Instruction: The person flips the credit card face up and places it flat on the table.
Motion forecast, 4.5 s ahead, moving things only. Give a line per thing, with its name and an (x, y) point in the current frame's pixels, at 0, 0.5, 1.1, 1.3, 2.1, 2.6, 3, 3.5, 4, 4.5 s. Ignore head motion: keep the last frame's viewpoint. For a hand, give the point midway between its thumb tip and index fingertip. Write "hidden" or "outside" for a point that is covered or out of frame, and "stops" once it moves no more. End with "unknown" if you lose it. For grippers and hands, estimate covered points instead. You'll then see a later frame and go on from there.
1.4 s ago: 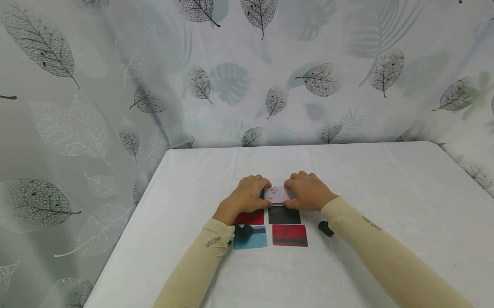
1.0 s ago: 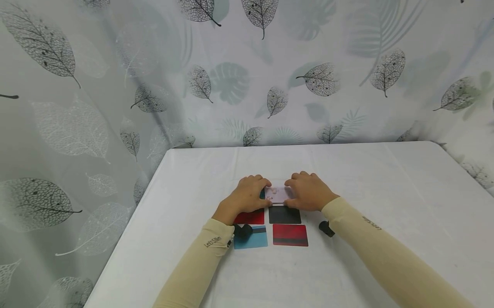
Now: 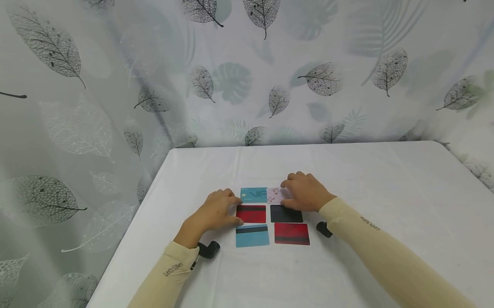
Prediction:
right hand: (284, 196) (273, 206) (264, 215) (260, 214) stops

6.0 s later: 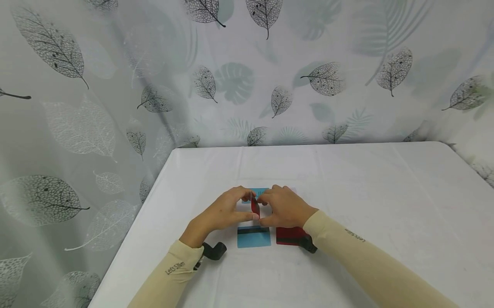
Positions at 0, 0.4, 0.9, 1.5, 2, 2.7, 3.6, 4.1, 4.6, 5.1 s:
left hand: (259, 208) (257, 207) (257, 206) (257, 208) (257, 209) (257, 212) (250, 215) stops
right hand: (261, 213) (262, 203) (259, 202) (259, 204) (259, 205) (263, 208) (265, 209) (266, 212) (267, 215) (268, 216)

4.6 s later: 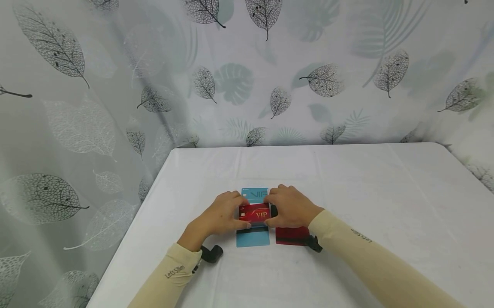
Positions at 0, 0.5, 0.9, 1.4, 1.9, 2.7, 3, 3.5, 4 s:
black VIP card: (274, 210) (274, 210) (274, 210) (274, 210) (274, 210) (274, 210) (285, 214) stops
left hand: (252, 216) (251, 217) (250, 217) (250, 217) (249, 215) (274, 213) (279, 215) stops
right hand: (267, 214) (268, 215) (268, 215) (268, 215) (271, 214) (282, 216) (286, 216) (289, 216) (290, 216)

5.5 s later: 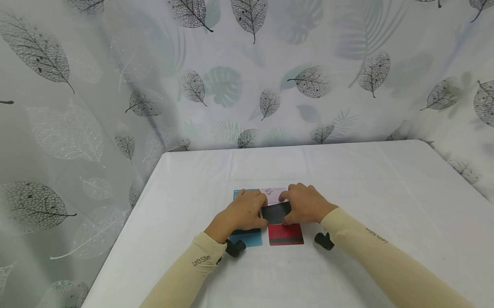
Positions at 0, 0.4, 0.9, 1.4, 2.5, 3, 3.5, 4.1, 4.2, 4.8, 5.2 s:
black VIP card: (276, 213) (276, 213) (274, 213) (274, 212) (271, 209) stops
left hand: (268, 216) (269, 215) (272, 214) (271, 214) (269, 209) (271, 207) (273, 207) (272, 203) (273, 205) stops

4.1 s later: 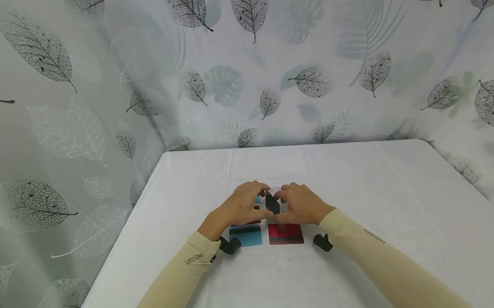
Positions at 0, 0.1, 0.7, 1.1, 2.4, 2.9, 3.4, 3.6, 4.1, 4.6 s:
black VIP card: (272, 204) (273, 204) (270, 205) (269, 205) (269, 207) (270, 207) (274, 212) stops
left hand: (273, 202) (273, 204) (274, 206) (274, 207) (271, 209) (271, 212) (273, 213) (273, 214) (271, 214) (266, 216)

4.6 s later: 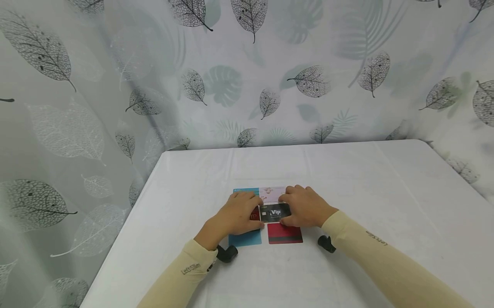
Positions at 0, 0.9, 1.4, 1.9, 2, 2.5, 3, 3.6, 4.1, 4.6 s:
left hand: (265, 216) (245, 238) (241, 236) (241, 237) (241, 237) (241, 238) (241, 237) (239, 232) (241, 229) (244, 229)
right hand: (283, 212) (271, 219) (260, 230) (257, 235) stops

